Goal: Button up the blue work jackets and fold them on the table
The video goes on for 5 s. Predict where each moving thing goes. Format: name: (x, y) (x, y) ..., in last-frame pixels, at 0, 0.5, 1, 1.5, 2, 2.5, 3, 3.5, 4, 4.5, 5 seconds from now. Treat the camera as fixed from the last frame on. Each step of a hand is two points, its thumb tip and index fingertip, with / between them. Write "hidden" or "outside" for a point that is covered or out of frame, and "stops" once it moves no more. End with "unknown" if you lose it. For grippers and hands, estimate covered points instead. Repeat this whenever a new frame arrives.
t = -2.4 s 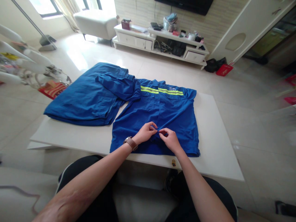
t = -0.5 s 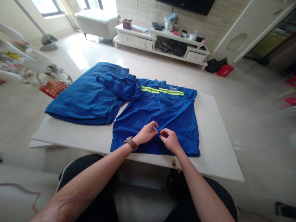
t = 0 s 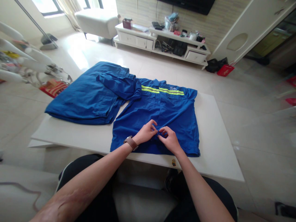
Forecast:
left hand: (158, 131)/(157, 126) (159, 132)/(156, 127) (158, 136)/(157, 127) (148, 148)/(147, 150) (150, 144)/(151, 142) (151, 145)/(157, 134) (153, 144)/(154, 139) (153, 146)/(152, 140) (155, 144)/(155, 144) (154, 140)/(157, 141) (155, 139)/(157, 139)
right hand: (159, 135)/(159, 133) (159, 135)/(157, 139) (165, 135)/(162, 133) (157, 147)/(156, 146) (163, 139)/(159, 139) (166, 139)/(166, 136) (164, 148)/(164, 148) (159, 141)/(155, 141) (162, 142)/(160, 143) (160, 140)/(158, 140) (160, 137)/(160, 139)

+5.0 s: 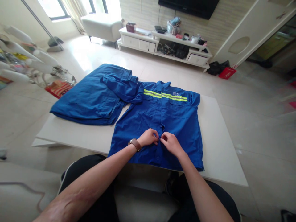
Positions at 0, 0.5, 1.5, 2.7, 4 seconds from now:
left hand: (157, 140)/(159, 140) (160, 139)/(159, 139) (161, 135)/(158, 137) (157, 138)/(160, 137) (158, 137)/(160, 136)

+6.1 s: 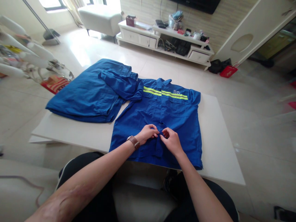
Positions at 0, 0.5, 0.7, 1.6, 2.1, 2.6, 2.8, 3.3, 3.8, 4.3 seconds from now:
left hand: (160, 133)/(157, 130) (160, 131)/(156, 129) (160, 131)/(156, 130) (158, 131)/(158, 128) (158, 132)/(163, 131) (159, 132)/(162, 130) (159, 132)/(161, 131) (158, 132)/(160, 132) stops

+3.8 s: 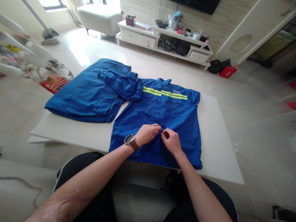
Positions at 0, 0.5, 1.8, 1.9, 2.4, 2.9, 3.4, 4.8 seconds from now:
blue work jacket with yellow reflective stripes: (160, 118) (160, 118) (160, 119) (160, 119) (160, 119) (160, 118) (160, 119) (158, 125)
left hand: (157, 132)/(159, 133) (158, 132)/(159, 133) (158, 135)/(159, 135) (157, 135)/(158, 136) (152, 134)/(152, 134) (155, 129)/(152, 133) (153, 140)/(151, 139) (154, 143)/(156, 140)
right hand: (162, 133)/(162, 136) (162, 134)/(162, 137) (163, 133)/(159, 130) (164, 132)/(160, 131) (162, 138)/(164, 140) (161, 147)/(160, 144) (160, 164)/(160, 164) (164, 150)/(164, 135)

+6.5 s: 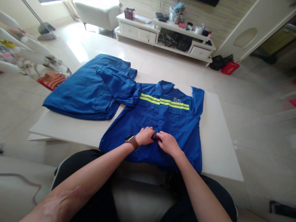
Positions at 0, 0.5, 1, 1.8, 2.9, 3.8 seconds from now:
left hand: (153, 141)/(154, 138) (155, 141)/(155, 140) (154, 139)/(157, 140) (161, 137)/(158, 138) (158, 138)/(157, 136) (157, 137)/(157, 134)

